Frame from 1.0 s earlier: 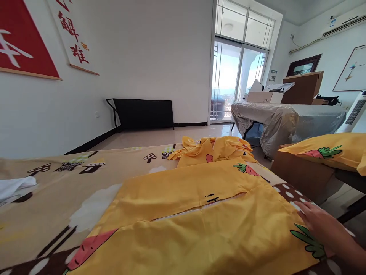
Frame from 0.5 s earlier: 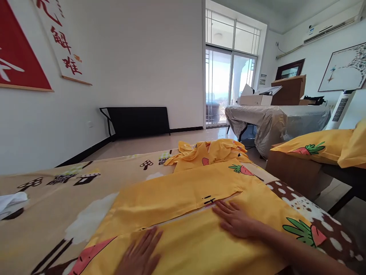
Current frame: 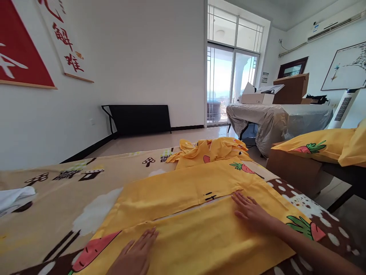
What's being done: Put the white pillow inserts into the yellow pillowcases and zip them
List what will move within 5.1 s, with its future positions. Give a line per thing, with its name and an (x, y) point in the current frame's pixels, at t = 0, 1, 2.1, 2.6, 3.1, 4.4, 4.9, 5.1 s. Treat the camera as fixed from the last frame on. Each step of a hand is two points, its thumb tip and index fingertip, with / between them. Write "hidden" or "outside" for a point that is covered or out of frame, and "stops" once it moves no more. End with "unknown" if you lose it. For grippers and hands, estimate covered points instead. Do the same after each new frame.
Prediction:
left hand: (141, 259)/(156, 234) outside/(244, 255) unknown
right hand: (235, 212)/(232, 197) (205, 230)/(203, 215) (279, 217)/(278, 203) (200, 236)/(197, 211) (246, 202)/(246, 190) (230, 168)/(230, 161) (234, 164)/(236, 160) (204, 180)/(203, 174)

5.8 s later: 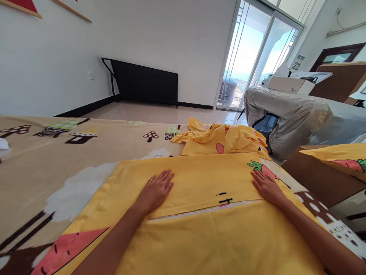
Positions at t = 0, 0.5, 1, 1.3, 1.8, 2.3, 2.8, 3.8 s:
yellow carrot-print pillowcase: (197, 214) (197, 214) (197, 214) (197, 214) (197, 214) (197, 214) (197, 214) (206, 208)
right hand: (253, 182)/(251, 173) (202, 183)/(200, 170) (215, 168)/(212, 160) (242, 165)/(242, 157) (257, 170)/(254, 163) (222, 208)/(215, 192) (278, 221)/(271, 207) (217, 227)/(211, 214)

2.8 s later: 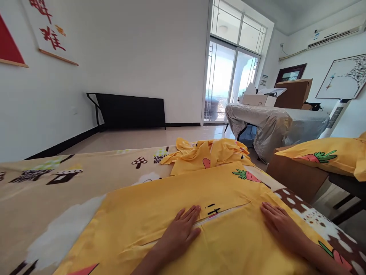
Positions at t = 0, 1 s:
left hand: (200, 228)/(203, 210) (203, 209)/(204, 198)
right hand: (263, 221)/(258, 211) (208, 239)/(203, 228)

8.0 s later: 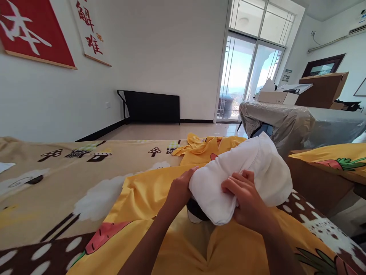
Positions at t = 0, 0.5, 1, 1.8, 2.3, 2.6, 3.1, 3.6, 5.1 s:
white pillow insert with dark patch: (243, 177) (237, 171) (236, 171) (239, 173) (241, 173) (240, 174) (240, 172) (237, 173) (281, 201)
left hand: (194, 183)/(199, 169) (182, 181)/(184, 181) (188, 190)/(186, 182) (181, 205)/(182, 207) (185, 208)/(185, 211) (196, 201)/(184, 211) (196, 198)/(186, 205) (192, 199)/(184, 204) (184, 183)/(183, 161)
right hand: (234, 201)/(227, 198) (218, 195)/(209, 193) (217, 195)/(208, 194) (208, 203)/(204, 208) (202, 207)/(201, 214) (203, 206)/(200, 211) (211, 200)/(202, 198) (217, 205)/(206, 179) (234, 134)/(237, 133)

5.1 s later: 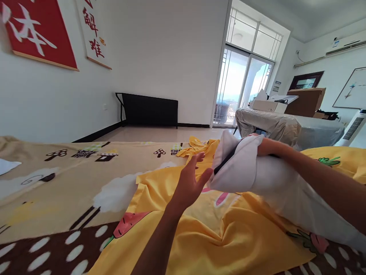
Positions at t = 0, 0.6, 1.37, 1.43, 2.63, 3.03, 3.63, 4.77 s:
white pillow insert with dark patch: (277, 183) (261, 193) (264, 189) (265, 189) (241, 193) (234, 189) (252, 188) (268, 173)
left hand: (210, 168)/(204, 154) (206, 178)/(202, 176) (196, 177)/(195, 174) (196, 176)/(195, 174) (192, 174)/(190, 175) (187, 173)/(181, 175) (190, 170)/(186, 171) (194, 162)/(193, 167)
right hand: (241, 135)/(242, 135) (220, 179)/(213, 179) (282, 193)/(273, 174) (295, 195)/(282, 175) (293, 184)/(292, 187) unknown

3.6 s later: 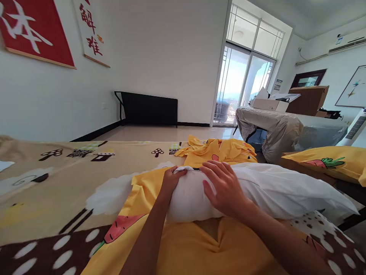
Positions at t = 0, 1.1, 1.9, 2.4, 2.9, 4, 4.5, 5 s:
yellow carrot-print pillowcase: (197, 233) (197, 233) (195, 228) (193, 224) (197, 223) (189, 225) (177, 214) (177, 204)
white pillow insert with dark patch: (252, 191) (269, 175) (261, 189) (257, 191) (261, 189) (261, 194) (262, 197) (262, 193)
left hand: (186, 171)/(183, 172) (190, 164)/(189, 168) unknown
right hand: (208, 179)/(200, 168) (250, 160)/(251, 163) (200, 179)/(201, 179) (192, 190)/(192, 184) (192, 191)/(195, 192) (216, 178)/(215, 179) (211, 180)/(207, 181) (207, 227)/(200, 214)

